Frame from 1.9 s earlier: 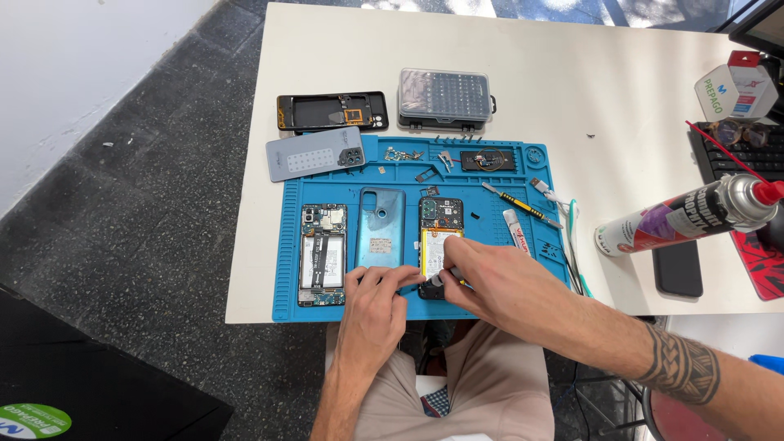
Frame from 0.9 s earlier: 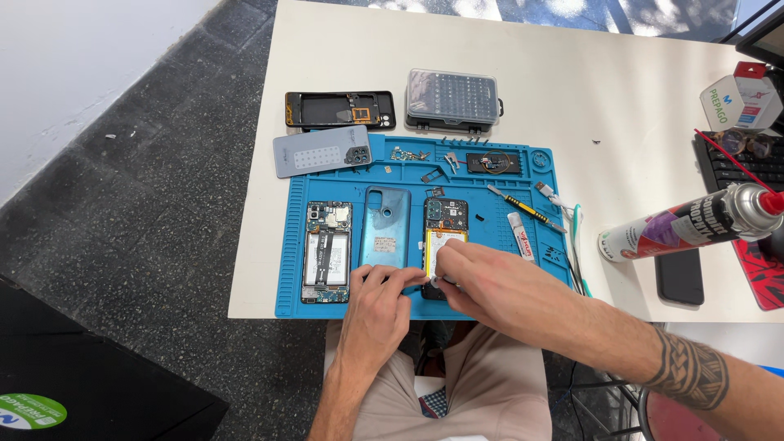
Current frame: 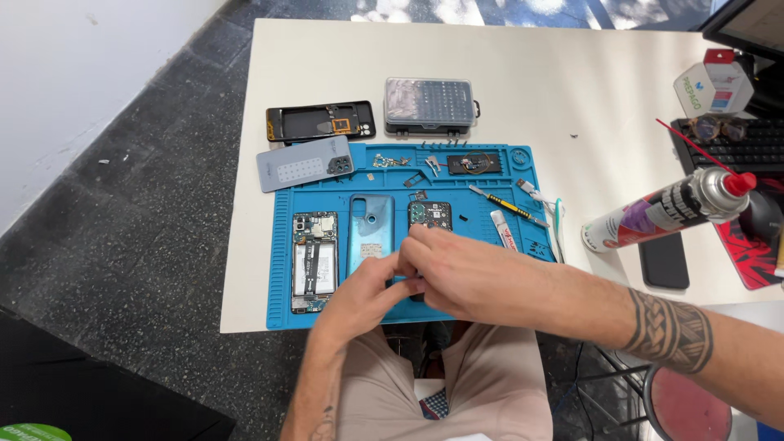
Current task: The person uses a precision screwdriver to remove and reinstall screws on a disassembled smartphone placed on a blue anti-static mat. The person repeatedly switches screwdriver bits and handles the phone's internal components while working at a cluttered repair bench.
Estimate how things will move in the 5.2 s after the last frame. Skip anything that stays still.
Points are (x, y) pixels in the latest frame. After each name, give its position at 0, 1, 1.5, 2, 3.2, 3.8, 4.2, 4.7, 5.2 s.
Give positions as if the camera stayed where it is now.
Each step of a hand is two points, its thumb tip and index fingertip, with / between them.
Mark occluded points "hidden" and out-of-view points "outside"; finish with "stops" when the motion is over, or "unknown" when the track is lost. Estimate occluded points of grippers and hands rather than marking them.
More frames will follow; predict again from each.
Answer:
black and silver precision screwdriver: hidden hidden (445, 266) (473, 266) (537, 265) (515, 246) stops
black curved tweezers: (554, 249) (554, 249) (554, 249) (554, 249) (554, 249) (554, 249) (554, 249) (568, 261) (487, 290)
green and white toothbrush: (559, 239) (559, 239) (559, 239) (559, 239) (559, 239) (559, 239) (559, 239) (559, 236) (574, 251)
left hand: (424, 283)/(421, 288) (429, 292)/(423, 278) (400, 272)/(419, 271) (416, 292)/(417, 283) (450, 295)/(450, 290) (450, 302)/(439, 281) (443, 300)/(438, 281) stops
right hand: (425, 285)/(417, 277) (412, 294)/(424, 283) (422, 281)/(444, 274) (455, 277)/(451, 276) (498, 293)/(505, 281) (510, 233)/(519, 222) (600, 230)/(581, 191) (552, 261)/(563, 260) (473, 297)/(467, 279)

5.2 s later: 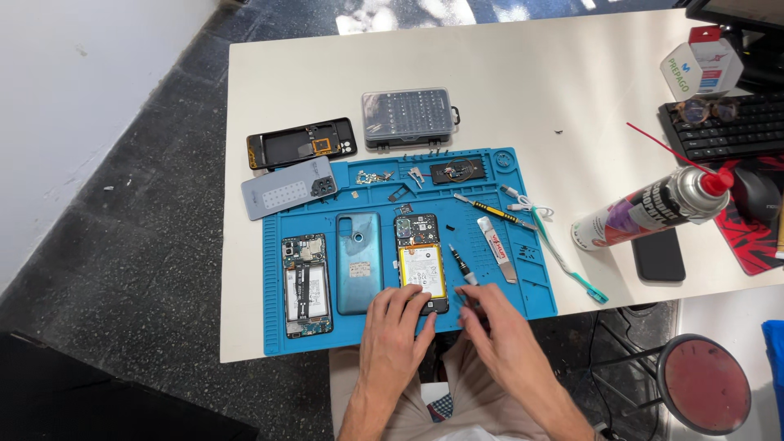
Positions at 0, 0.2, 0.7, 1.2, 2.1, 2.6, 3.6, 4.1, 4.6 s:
black curved tweezers: (473, 306) (471, 308) (467, 312) (460, 306) (464, 309) (467, 311) (454, 311) (461, 309) (468, 310)
right hand: (462, 312)/(455, 293) (465, 303)/(452, 288) (455, 314)/(455, 314) (457, 311)/(454, 312) (459, 317)/(456, 311) (456, 314)/(454, 311) (456, 318)/(453, 312) (457, 312)/(453, 305) (458, 312)/(457, 313)

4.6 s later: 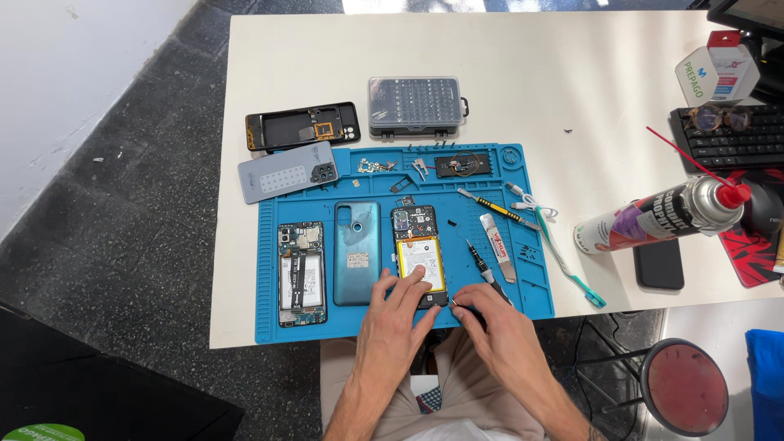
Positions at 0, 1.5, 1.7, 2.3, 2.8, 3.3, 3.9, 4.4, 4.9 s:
black and silver precision screwdriver: (489, 276) (489, 276) (489, 276) (489, 276) (485, 292) (442, 329) (409, 329) (407, 325) (418, 319)
black curved tweezers: (473, 314) (480, 308) (479, 300) (471, 300) (442, 303) stops
left hand: (437, 307)/(428, 287) (441, 303)/(428, 287) (432, 312)/(423, 277) (423, 314)/(422, 278) (419, 314)/(418, 274) (422, 317)/(416, 272) (419, 316)/(419, 276) (442, 314)/(435, 315) (446, 308)/(434, 301)
right hand: (456, 310)/(454, 311) (443, 302)/(444, 301) (442, 293)/(462, 310) (459, 297)/(464, 276) (502, 301)/(522, 300) (458, 306)/(469, 310) (433, 313)/(451, 310) (434, 312)/(441, 306) (428, 306)/(440, 302)

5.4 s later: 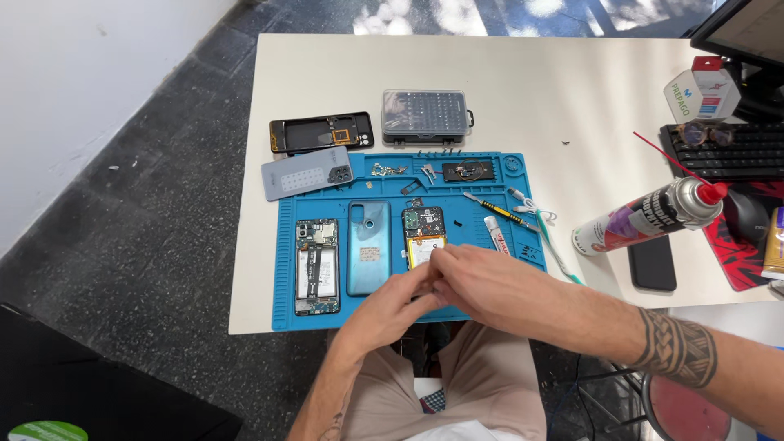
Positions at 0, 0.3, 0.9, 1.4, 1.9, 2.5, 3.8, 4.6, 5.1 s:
black and silver precision screwdriver: (436, 288) (438, 289) (442, 293) (453, 283) (507, 243) (482, 252) stops
black curved tweezers: (452, 261) (452, 261) (452, 261) (452, 261) (452, 261) (471, 264) (484, 290) (474, 264) (508, 263)
left hand: (452, 297)/(453, 291) (406, 277)/(425, 259) (380, 273)/(403, 273) (381, 273)/(402, 274) (383, 273)/(404, 276) (435, 301)/(425, 273) (444, 299)/(433, 285) (436, 291)/(429, 288) (427, 288)/(428, 290)
right hand: (444, 288)/(444, 284) (450, 293)/(439, 286) (450, 296)/(439, 293) (462, 285)/(451, 282) (503, 255)/(517, 252) (483, 274)/(483, 268) (464, 303)/(461, 305) (457, 286)/(458, 286) (469, 280)/(465, 286)

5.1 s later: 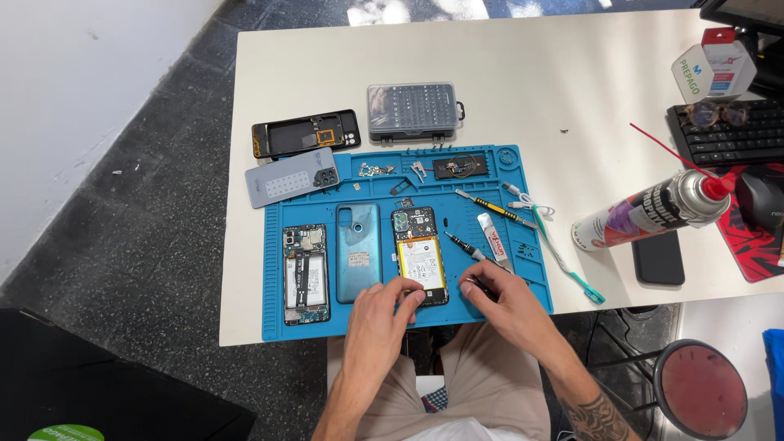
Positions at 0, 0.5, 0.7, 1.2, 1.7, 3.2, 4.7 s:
black curved tweezers: (485, 289) (487, 290) (487, 291) (475, 286) (477, 286) (464, 282) (468, 279)
left hand: (420, 293)/(423, 294) (423, 294)/(423, 301) (422, 293)/(421, 301) (425, 293)/(421, 300) (431, 294)/(427, 302) (424, 294)/(408, 295) (415, 300)/(400, 308)
right hand: (465, 285)/(461, 290) (465, 285)/(460, 291) (465, 286)/(460, 292) (451, 287)/(450, 294) (455, 283)/(452, 292) (447, 293)/(461, 292) (451, 292)/(462, 293)

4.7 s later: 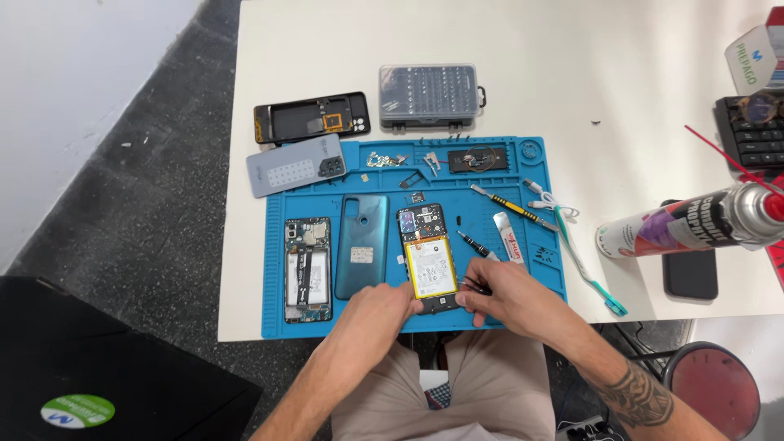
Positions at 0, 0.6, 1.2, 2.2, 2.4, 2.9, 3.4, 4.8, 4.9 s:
black and silver precision screwdriver: (486, 254) (486, 254) (486, 254) (510, 312) (508, 315) (512, 324) (520, 345) (504, 313) (505, 311)
black curved tweezers: (477, 287) (501, 281) (483, 282) hidden hidden (483, 313) (483, 313) hidden hidden
left hand: (419, 303)/(403, 309) (411, 298)/(397, 310) (434, 336)/(457, 299) (444, 310)/(454, 294) (440, 310)/(448, 308) (440, 317)/(446, 310) (454, 329)/(456, 323) (430, 335)/(435, 320) (430, 334)/(437, 318)
right hand: (457, 297)/(470, 300) (482, 279)/(474, 288) (480, 297)/(477, 272) (528, 323)/(522, 317) (522, 326)/(516, 320) (524, 333)/(520, 331) (485, 337)/(476, 333) (462, 312)/(460, 325) (462, 312)/(461, 324)

